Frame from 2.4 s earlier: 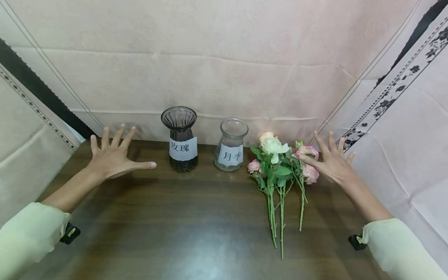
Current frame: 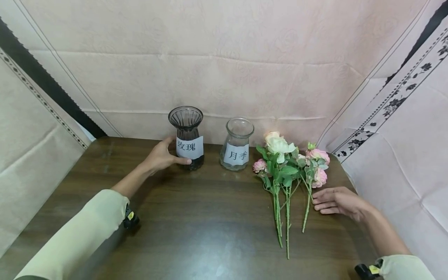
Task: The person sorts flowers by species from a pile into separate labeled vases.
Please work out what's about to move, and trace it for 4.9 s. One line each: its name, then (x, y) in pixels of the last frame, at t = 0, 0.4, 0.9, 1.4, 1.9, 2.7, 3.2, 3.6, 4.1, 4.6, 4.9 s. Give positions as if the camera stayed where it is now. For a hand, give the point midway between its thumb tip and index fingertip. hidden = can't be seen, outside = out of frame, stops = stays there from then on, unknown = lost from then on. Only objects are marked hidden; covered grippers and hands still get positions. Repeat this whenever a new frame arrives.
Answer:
pink double-bloom flower stem: (312, 173) (312, 172) (312, 171) (316, 169) (327, 161) (350, 137) (349, 120) (336, 108) (314, 93) (289, 79) (279, 74)
right hand: (313, 198) (306, 196) (307, 194) (306, 189) (315, 181) (334, 157) (327, 141) (315, 131) (293, 119) (273, 108) (263, 103)

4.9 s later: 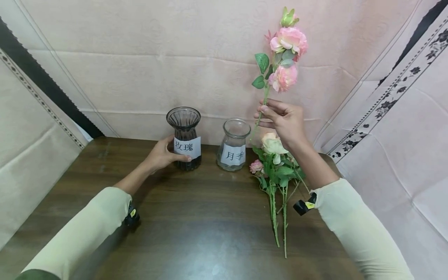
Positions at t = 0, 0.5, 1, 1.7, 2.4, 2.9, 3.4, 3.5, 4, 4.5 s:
pink double-bloom flower stem: (274, 76) (251, 72) (228, 65) (227, 58) (224, 89) (212, 96) (199, 111) (196, 111) stops
right hand: (259, 104) (239, 100) (214, 93) (207, 81) (204, 103) (196, 111) (189, 130) (190, 132) (195, 133) (205, 139)

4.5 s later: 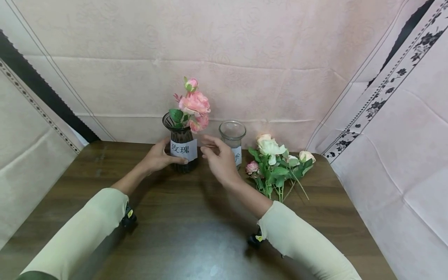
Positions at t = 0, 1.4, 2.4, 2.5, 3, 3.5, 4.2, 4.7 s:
peach rose: (264, 149) (264, 149) (267, 159) (267, 159) (269, 161) (269, 162) stops
white rose: (272, 171) (272, 171) (279, 170) (280, 170) (281, 170) (285, 171) stops
right hand: (201, 141) (253, 174) (270, 199) (272, 201) (270, 198) (270, 196) (270, 190) (279, 193)

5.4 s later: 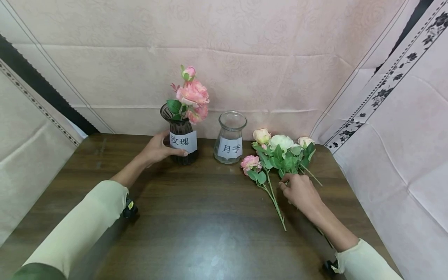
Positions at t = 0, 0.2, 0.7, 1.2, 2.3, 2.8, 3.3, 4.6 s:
peach rose: (270, 158) (270, 158) (271, 158) (272, 161) (272, 155) (274, 139) (273, 120) (253, 95)
right hand: (279, 183) (282, 180) (287, 189) (277, 182) (269, 173) (269, 164) (264, 147) (226, 122)

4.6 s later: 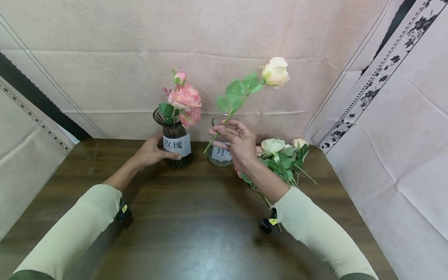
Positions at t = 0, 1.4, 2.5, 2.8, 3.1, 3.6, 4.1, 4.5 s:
peach rose: (244, 97) (219, 82) (216, 96) (216, 96) (188, 99) (188, 110) stops
right hand: (218, 125) (193, 98) (188, 112) (194, 106) (178, 113) (182, 135) (191, 147) (202, 151)

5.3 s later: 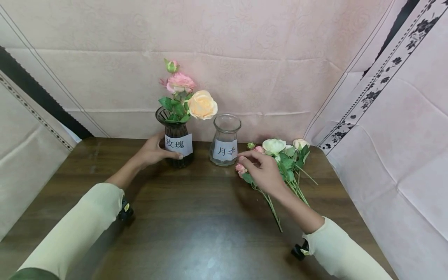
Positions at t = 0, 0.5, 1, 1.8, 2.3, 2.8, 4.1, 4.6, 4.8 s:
white rose: (286, 169) (286, 169) (286, 169) (286, 169) (286, 169) (287, 171) (279, 160) (269, 139) (264, 134)
right hand: (237, 157) (260, 164) (266, 168) (281, 168) (294, 172) (295, 191) (273, 174) (260, 153) (252, 146)

